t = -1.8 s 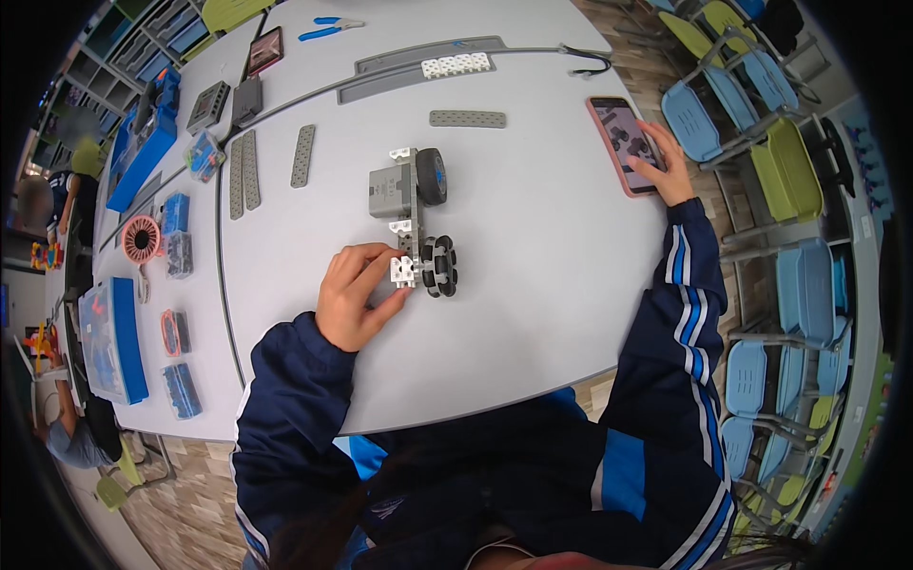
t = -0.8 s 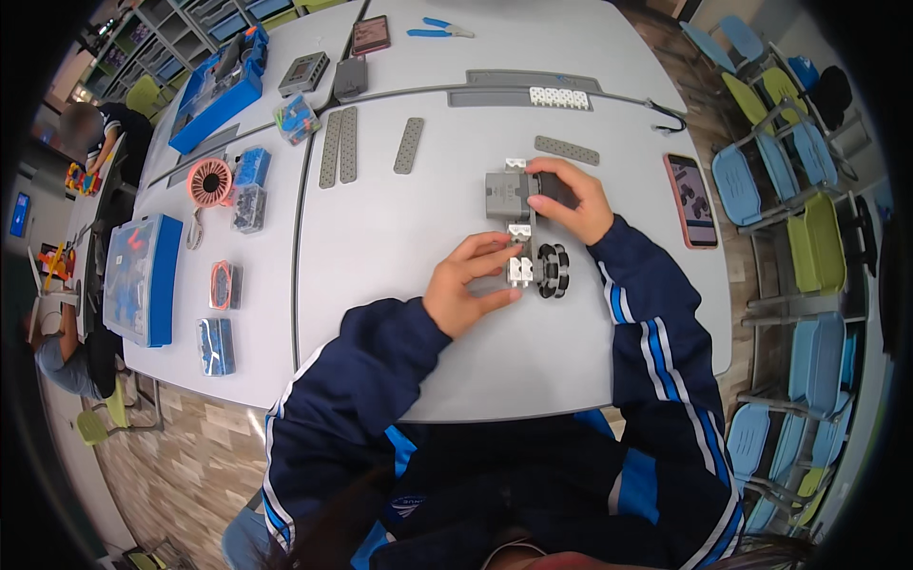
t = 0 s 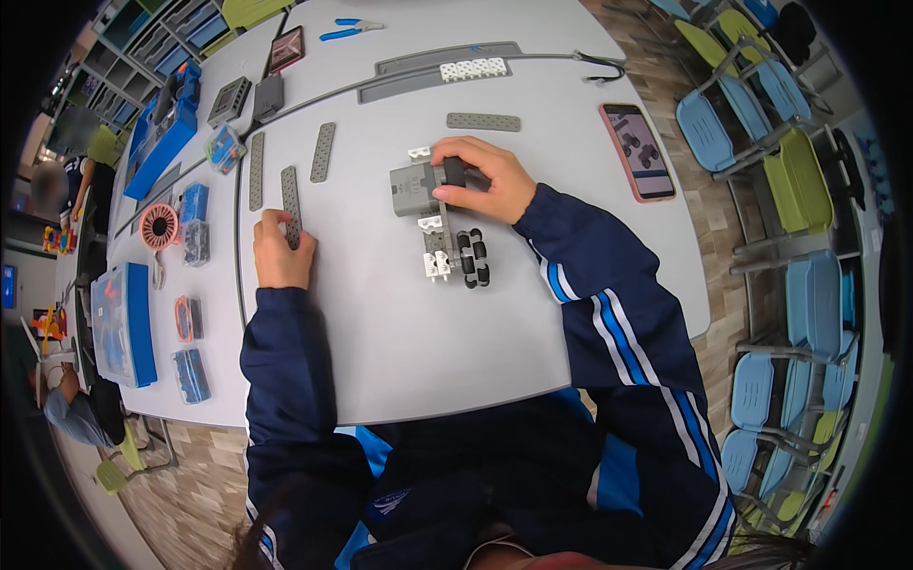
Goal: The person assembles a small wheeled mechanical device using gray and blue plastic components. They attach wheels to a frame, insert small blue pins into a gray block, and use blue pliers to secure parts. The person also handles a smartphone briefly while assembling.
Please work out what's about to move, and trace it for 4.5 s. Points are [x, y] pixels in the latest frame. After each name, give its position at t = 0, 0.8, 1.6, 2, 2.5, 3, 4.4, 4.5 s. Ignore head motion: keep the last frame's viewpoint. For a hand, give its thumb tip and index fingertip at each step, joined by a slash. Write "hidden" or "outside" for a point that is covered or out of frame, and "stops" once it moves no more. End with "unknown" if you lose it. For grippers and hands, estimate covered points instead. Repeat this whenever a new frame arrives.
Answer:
long gray perforated plate: [291, 205] [371, 225] [423, 214] [432, 211] [433, 217] [436, 218] stops
left hand: [303, 235]/[288, 219] [376, 224]/[363, 227] [436, 213]/[399, 167] [441, 209]/[384, 174] [439, 209]/[413, 160] [431, 206]/[412, 168] [440, 221]/[395, 155] [441, 225]/[401, 163]

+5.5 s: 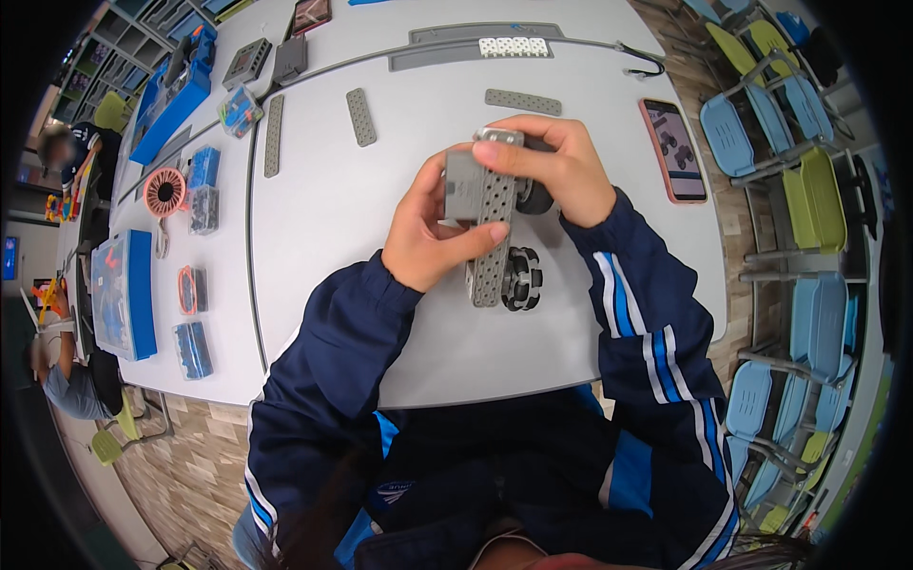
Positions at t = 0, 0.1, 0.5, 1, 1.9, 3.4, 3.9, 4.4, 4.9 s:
gray motor and wheel assembly: [501, 219] [505, 207] [494, 183] [493, 185] [494, 179] [478, 165] stops
long gray perforated plate: [494, 219] [500, 205] [484, 180] [485, 181] [486, 172] [469, 160] stops
left hand: [506, 229]/[476, 153] [508, 230]/[489, 179] [490, 218]/[483, 192] [493, 215]/[483, 202] [499, 236]/[489, 187] [468, 202]/[475, 178] [464, 199]/[473, 175] [463, 195]/[471, 177] [463, 198]/[476, 182]
right hand: [483, 149]/[482, 147] [497, 133]/[493, 135] [472, 168]/[494, 109] [465, 181]/[483, 139] [465, 165]/[486, 130] [692, 179]/[696, 151] [690, 174]/[696, 145] [688, 173]/[694, 143] [684, 179]/[692, 143]

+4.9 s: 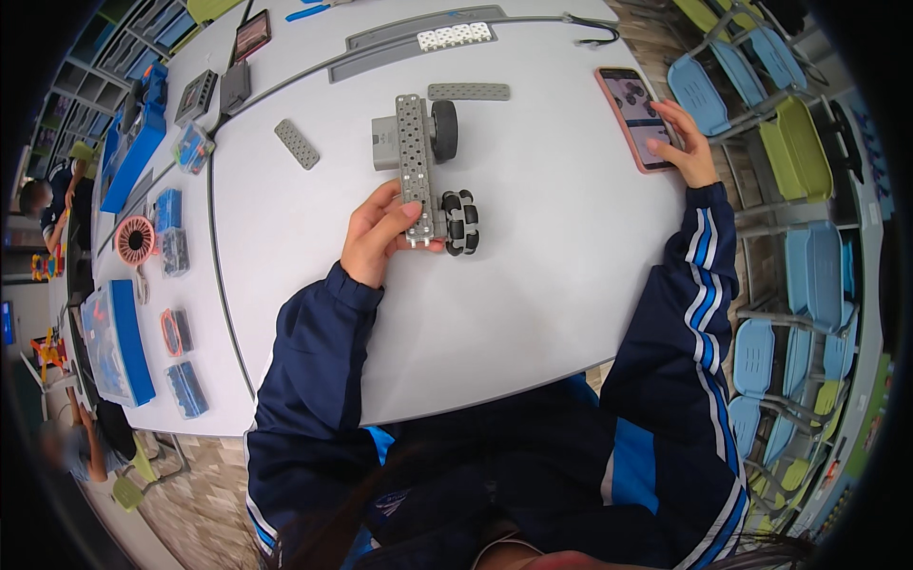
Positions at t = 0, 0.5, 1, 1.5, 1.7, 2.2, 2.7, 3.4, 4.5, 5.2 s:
gray motor and wheel assembly: [427, 171] [422, 170] [418, 169] [414, 169] [385, 152] [363, 74] [387, 88] [370, 139] [379, 145] [377, 146]
long gray perforated plate: [415, 167] [411, 168] [406, 166] [401, 165] [372, 152] [352, 74] [379, 87] [359, 137] [366, 142] [364, 143]
right hand: [650, 144]/[653, 106] [656, 141]/[654, 106] [651, 141]/[646, 115] [650, 129]/[649, 110] [663, 120]/[665, 102] [460, 153]/[437, 125] [399, 152]/[393, 107] [485, 158]/[486, 122] [644, 129]/[643, 107] [650, 122]/[648, 105]

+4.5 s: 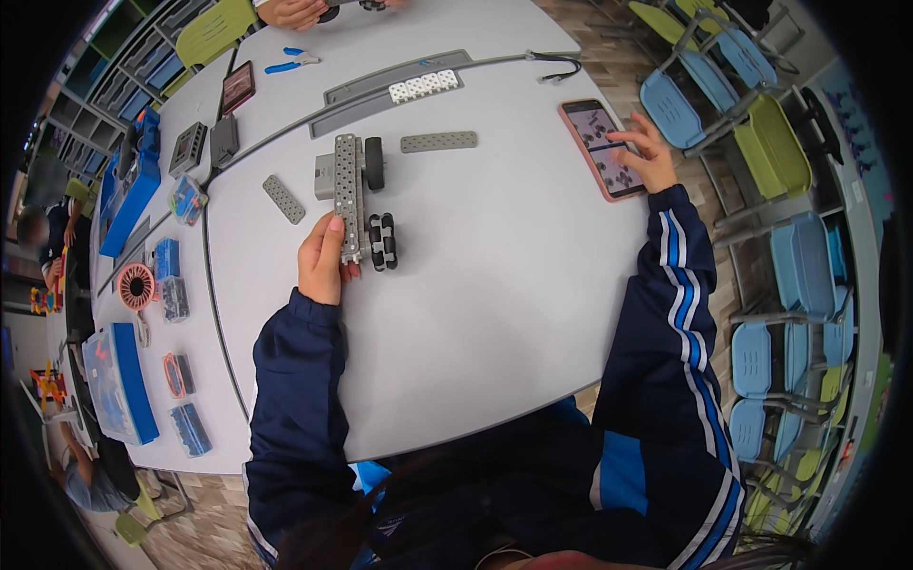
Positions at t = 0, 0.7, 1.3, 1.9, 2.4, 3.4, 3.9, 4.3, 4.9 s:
short gray perforated plate: [439, 141] [439, 141] [439, 141] [439, 141] [439, 141] [439, 141] [436, 150] [418, 184] [338, 288]
left hand: [335, 218]/[354, 214] [333, 219]/[352, 215] [341, 220]/[355, 216] [343, 218]/[358, 218] [348, 216]/[360, 215] [364, 218]/[366, 215] [341, 241]/[343, 228] [361, 277]/[340, 248] [359, 286]/[353, 279]
right hand: [613, 157]/[611, 134] [619, 148]/[615, 132] [623, 164]/[611, 129] [620, 157]/[613, 127] [618, 162]/[608, 134] [487, 163]/[483, 132] [453, 165]/[457, 141] [444, 196]/[438, 183] [400, 277]/[364, 232]

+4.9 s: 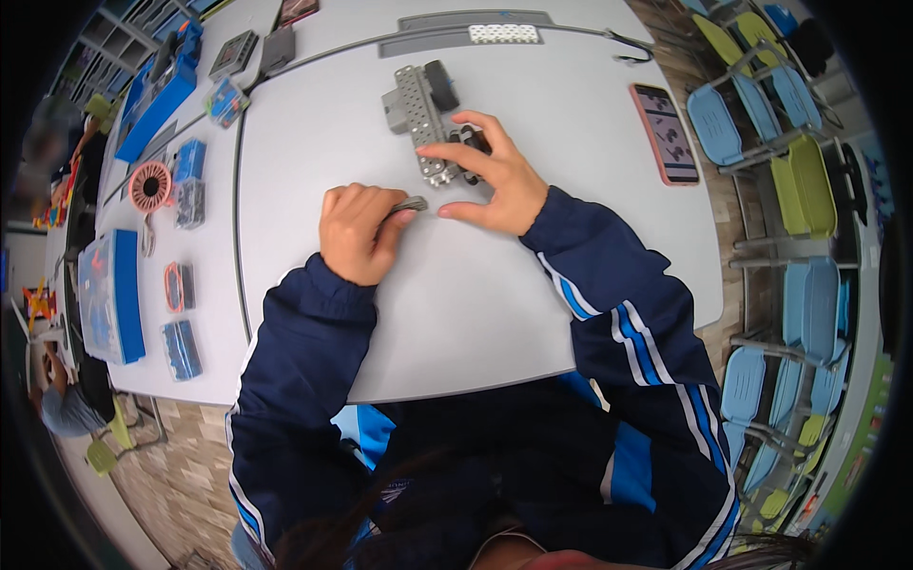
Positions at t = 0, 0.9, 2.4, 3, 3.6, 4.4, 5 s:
gray motor and wheel assembly: [434, 124] [430, 130] [439, 125] [440, 120] [452, 115] [430, 116] [418, 60]
long gray perforated plate: [422, 124] [419, 125] [429, 119] [432, 117] [435, 116] [432, 116] [418, 58]
short gray perforated plate: [385, 208] [405, 194] [406, 185] [406, 182] [405, 185] [411, 178] [418, 183]
left hand: [408, 211]/[404, 201] [430, 201]/[413, 183] [415, 179]/[433, 134] [408, 190]/[436, 133] [405, 194]/[433, 143] [413, 189]/[439, 140] [420, 193]/[444, 168]
right hand: [451, 210]/[427, 154] [452, 198]/[445, 153] [445, 186]/[445, 148] [446, 187]/[448, 151] [444, 191]/[448, 156] [449, 184]/[449, 148] [441, 110]/[454, 86]

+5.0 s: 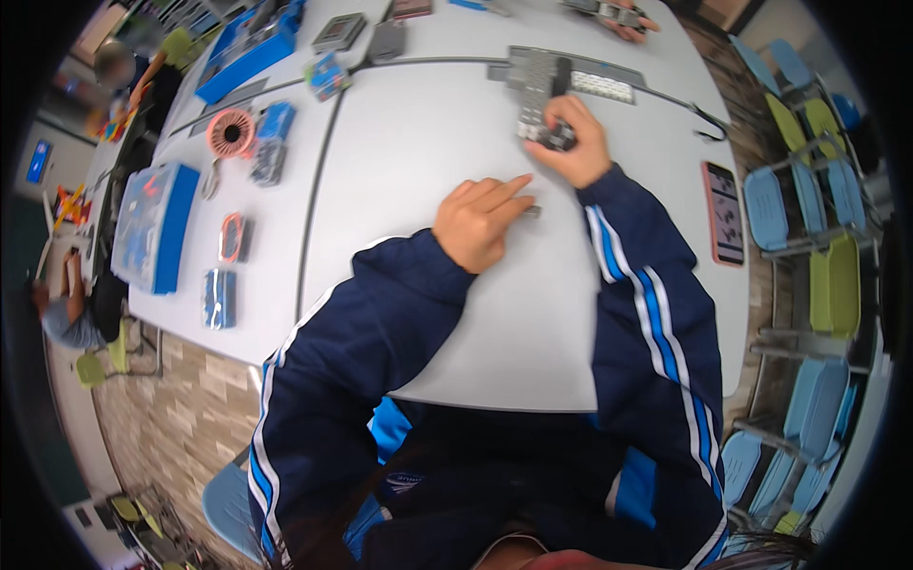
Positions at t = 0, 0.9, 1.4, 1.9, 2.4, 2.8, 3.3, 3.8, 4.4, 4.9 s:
gray motor and wheel assembly: [541, 97] outside stops
short gray perforated plate: [506, 207] [514, 202] [521, 203] [521, 203] [524, 202] [525, 203] [527, 203] [492, 187] [377, 167] [377, 167]
left hand: [504, 216]/[533, 200] [498, 217]/[520, 197] [492, 213]/[517, 196] [494, 214]/[519, 197] [493, 214]/[520, 196] [492, 214]/[518, 197] [492, 214]/[518, 196] [479, 201]/[492, 181] [376, 140]/[378, 124] [375, 109]/[370, 94]
right hand: [539, 145]/[557, 126] [748, 240]/[755, 232] [726, 232]/[733, 203] [720, 232]/[725, 210] [728, 234]/[737, 206] [735, 232]/[741, 209] [734, 221]/[729, 205] [723, 232]/[728, 211] [698, 241]/[703, 224] [524, 219]/[514, 186]

